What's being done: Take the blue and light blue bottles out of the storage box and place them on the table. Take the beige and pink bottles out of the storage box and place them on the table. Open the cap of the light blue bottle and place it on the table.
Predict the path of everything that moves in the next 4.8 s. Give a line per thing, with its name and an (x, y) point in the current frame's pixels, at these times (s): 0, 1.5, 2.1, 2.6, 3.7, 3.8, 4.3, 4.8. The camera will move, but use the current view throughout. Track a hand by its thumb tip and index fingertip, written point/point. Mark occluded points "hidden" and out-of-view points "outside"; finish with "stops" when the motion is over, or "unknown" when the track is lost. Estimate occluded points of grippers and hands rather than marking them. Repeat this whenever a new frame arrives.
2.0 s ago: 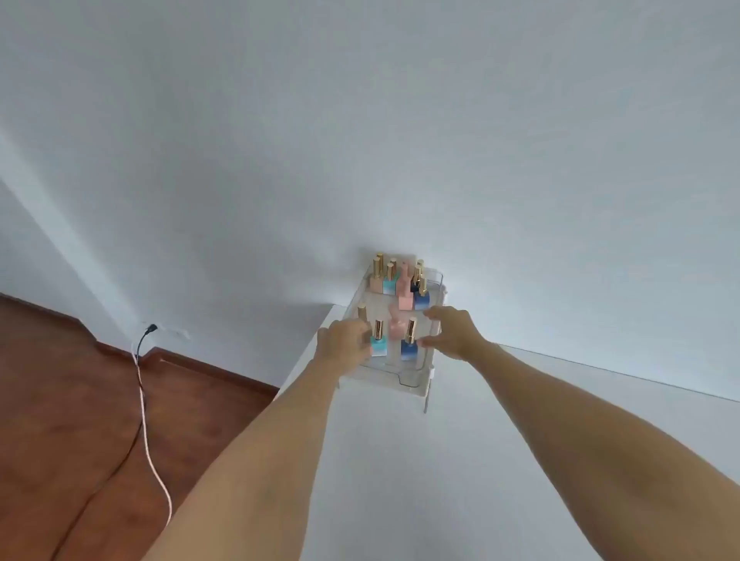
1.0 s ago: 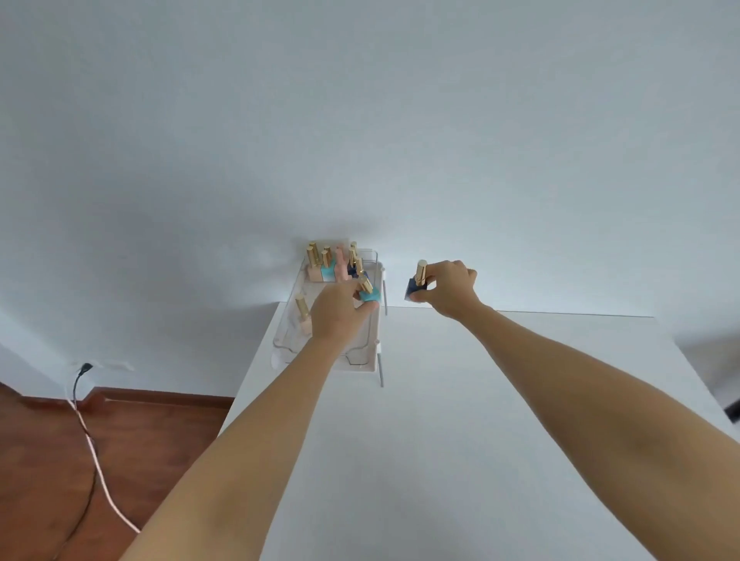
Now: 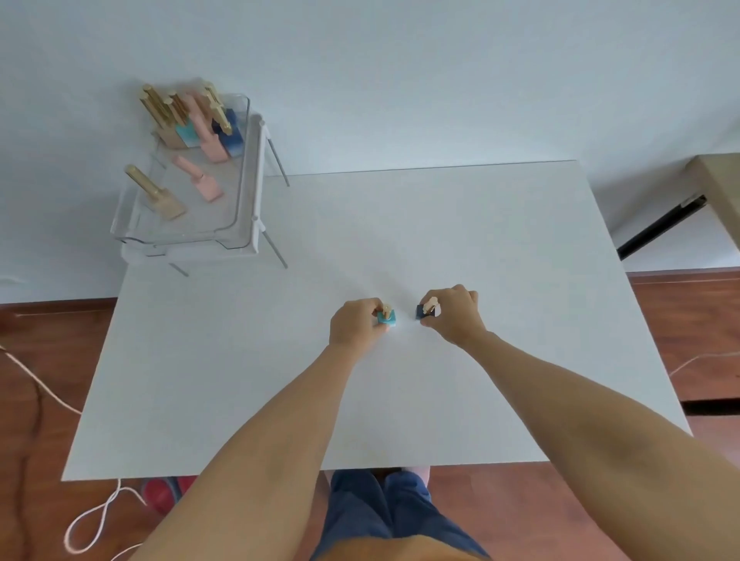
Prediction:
beige nail polish bottle: (162, 200) (159, 192) (158, 170) (294, 220) (385, 351) stops
pink nail polish bottle: (203, 183) (202, 182) (219, 159) (346, 207) (422, 348) stops
left hand: (384, 324)/(381, 315) (169, 203)/(160, 197) (170, 177)/(160, 175) (308, 231)/(296, 231) (389, 363)/(389, 358) (390, 365)/(389, 358) (341, 330)/(349, 310) (394, 311)/(388, 301)
right hand: (428, 318)/(421, 315) (200, 189)/(206, 181) (217, 164)/(229, 165) (345, 217)/(367, 215) (422, 351)/(420, 347) (422, 353)/(421, 347) (425, 302)/(414, 292) (404, 291)/(392, 288)

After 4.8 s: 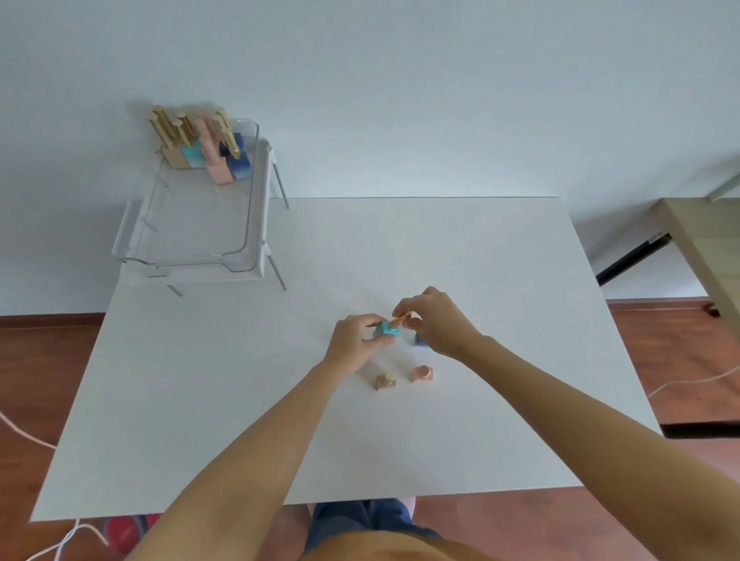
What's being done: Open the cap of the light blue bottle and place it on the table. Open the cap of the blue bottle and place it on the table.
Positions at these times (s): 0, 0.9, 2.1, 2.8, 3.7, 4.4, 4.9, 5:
light blue nail polish bottle: (388, 327) (384, 115) (418, 138) (451, 295) (451, 311) stops
dark blue nail polish bottle: (420, 340) (420, 340) (420, 340) (420, 340) (399, 242) (361, 24) (369, 40) (378, 51)
left hand: (395, 337)/(388, 326) (394, 126)/(383, 114) (423, 148)/(409, 138) (411, 339)/(411, 315) (396, 259)/(389, 252) (364, 59)/(362, 39) (374, 65)/(371, 48) (383, 75)/(380, 58)
right hand: (407, 317)/(395, 314) (415, 74)/(421, 91) (445, 116)/(445, 120) (458, 281)/(455, 285) (429, 243)/(418, 202) outside/(413, 11) outside/(438, 17) outside/(458, 49)

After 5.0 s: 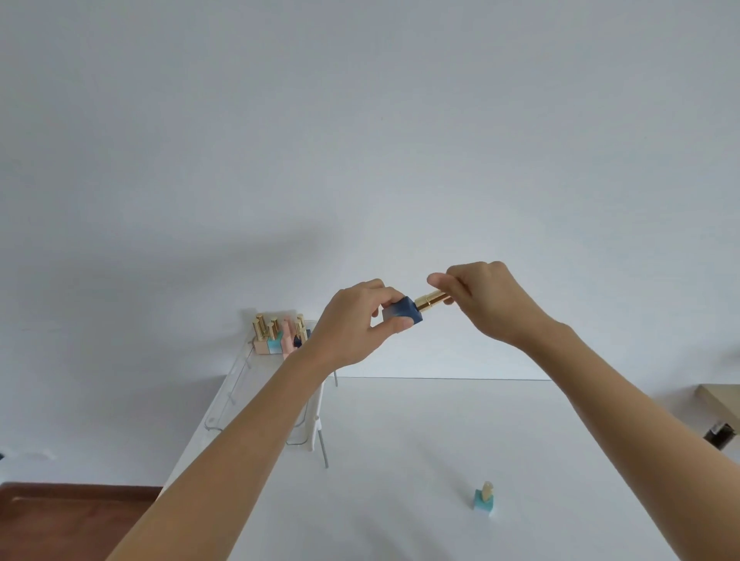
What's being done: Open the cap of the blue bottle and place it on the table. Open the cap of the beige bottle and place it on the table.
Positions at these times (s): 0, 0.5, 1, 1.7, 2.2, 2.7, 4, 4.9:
dark blue nail polish bottle: (407, 310) (420, 332) (431, 338) (466, 491) (476, 521) stops
beige nail polish bottle: outside outside outside outside outside (418, 459) (429, 378) (447, 406)
left hand: (411, 317)/(409, 308) (422, 338)/(421, 330) (432, 344)/(432, 337) (403, 539)/(422, 509) outside (416, 483)/(411, 470) (427, 388)/(423, 379) (446, 415)/(442, 406)
right hand: (430, 276)/(453, 306) (443, 319)/(449, 318) (458, 326)/(456, 325) (479, 476)/(477, 478) (488, 511)/(490, 513) (446, 454)/(431, 424) (449, 352)/(453, 366) (474, 385)/(470, 387)

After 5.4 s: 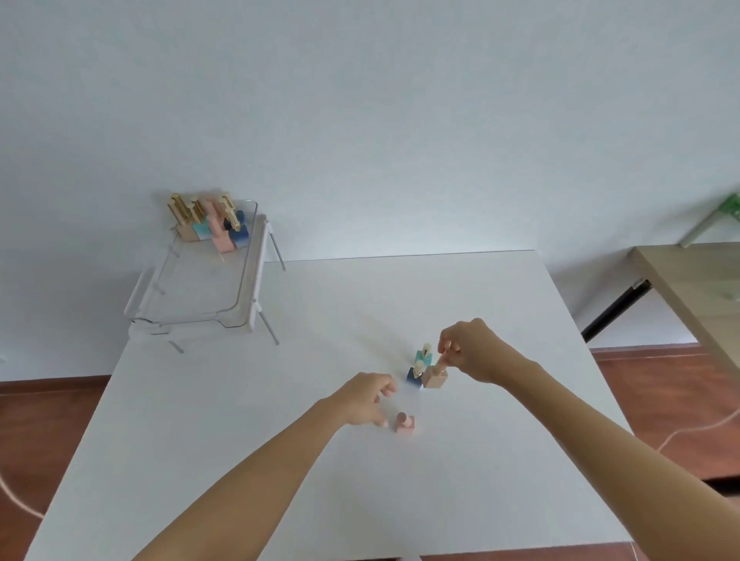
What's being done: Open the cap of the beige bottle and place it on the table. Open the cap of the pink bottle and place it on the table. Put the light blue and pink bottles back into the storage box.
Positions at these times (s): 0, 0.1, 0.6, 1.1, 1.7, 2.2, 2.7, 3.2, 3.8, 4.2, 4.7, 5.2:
light blue nail polish bottle: (424, 355) (424, 355) (424, 355) (424, 355) (424, 355) (424, 355) (424, 355) (424, 355) (424, 355) (424, 355) (427, 361) (285, 284)
beige nail polish bottle: (436, 375) (441, 386) (434, 396) stops
pink nail polish bottle: (405, 422) (405, 422) (404, 425) (379, 349) (348, 208) (359, 225) (368, 231) (374, 240) (405, 271) (468, 327) (484, 342) (356, 272)
left hand: (384, 426)/(391, 392) (391, 441)/(396, 409) (404, 434)/(402, 424) (383, 357)/(371, 355) (352, 219)/(349, 221) (365, 234)/(366, 231) (372, 239)/(371, 235) (378, 247)/(379, 243) (414, 278)/(413, 276) (433, 348)/(430, 335) (419, 348)/(419, 348) (275, 277)/(275, 269)
right hand: (444, 355)/(443, 354) (449, 367)/(445, 366) (450, 382)/(447, 383) (414, 339)/(414, 327) (377, 175)/(386, 183) (385, 194)/(409, 221) (391, 195)/(410, 233) (403, 215)/(401, 217) (432, 243)/(429, 254) (489, 307)/(485, 316) (504, 324)/(503, 333) (376, 254)/(375, 260)

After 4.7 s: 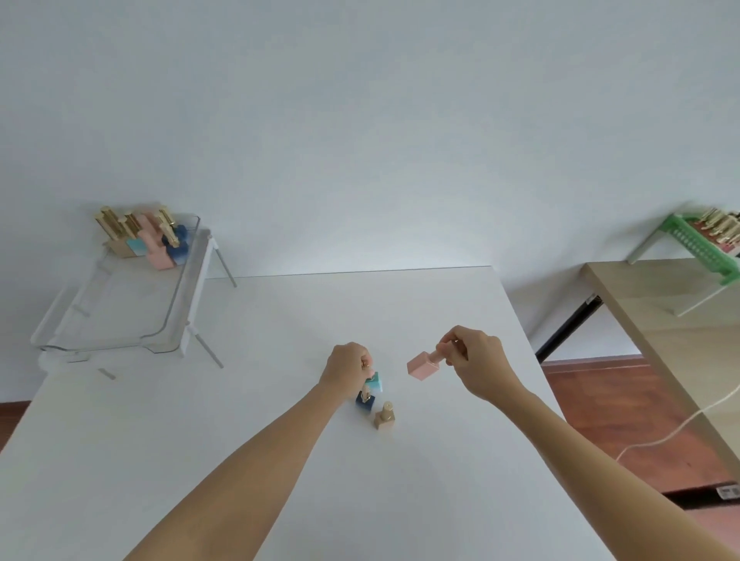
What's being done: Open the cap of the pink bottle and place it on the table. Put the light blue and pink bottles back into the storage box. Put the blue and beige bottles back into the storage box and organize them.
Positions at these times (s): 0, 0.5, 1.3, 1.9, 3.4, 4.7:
light blue nail polish bottle: (373, 383) (203, 308) (109, 263) (119, 253) (130, 254) (130, 254)
dark blue nail polish bottle: (365, 399) (365, 399) hidden hidden (352, 404) (129, 272)
beige nail polish bottle: (384, 416) (384, 416) hidden hidden (380, 415) (147, 259)
pink nail polish bottle: (424, 364) (293, 293) (164, 264) (155, 257) stops
left hand: (365, 370)/(365, 369) (196, 300)/(197, 291) (107, 260)/(108, 256) (116, 248)/(117, 235) (355, 390)/(355, 387) (144, 258)/(145, 256)
right hand: (445, 345)/(444, 355) (307, 274)/(306, 281) (164, 245)/(157, 252) (144, 237)/(143, 242) (386, 412)/(385, 410) (152, 240)/(160, 238)

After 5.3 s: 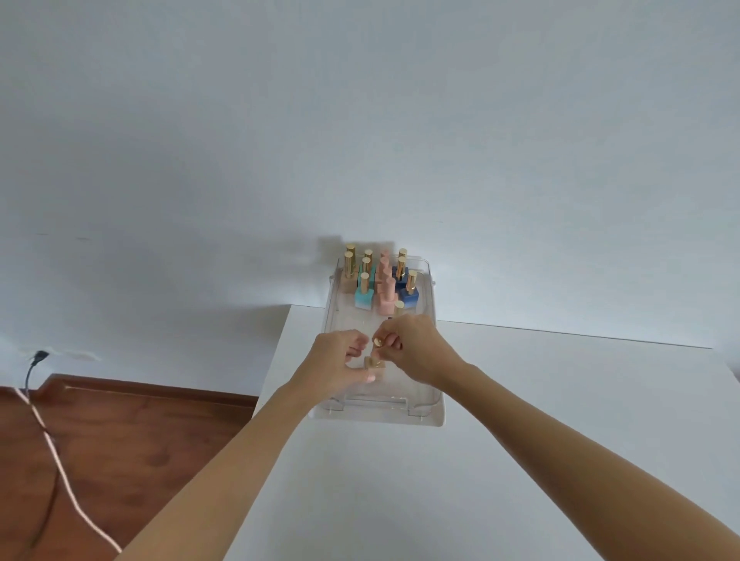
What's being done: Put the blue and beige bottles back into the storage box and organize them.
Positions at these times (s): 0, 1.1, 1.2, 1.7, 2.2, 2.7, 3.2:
dark blue nail polish bottle: (399, 310) (414, 308) (416, 303) (406, 299) stops
beige nail polish bottle: (375, 361) (342, 317) (343, 308) (349, 287) (350, 288) (352, 288) hidden
left hand: (375, 379)/(368, 340) (349, 316)/(345, 304) (349, 305)/(345, 293) (347, 280)/(348, 267) (370, 308)/(373, 250) (348, 295)/(357, 238) (379, 313)/(369, 238)
right hand: (375, 348)/(374, 338) (429, 298)/(420, 297) (430, 293)/(423, 294) (414, 286)/(407, 278) (390, 305)/(417, 292) (392, 303)/(412, 301) (409, 308)/(413, 306)

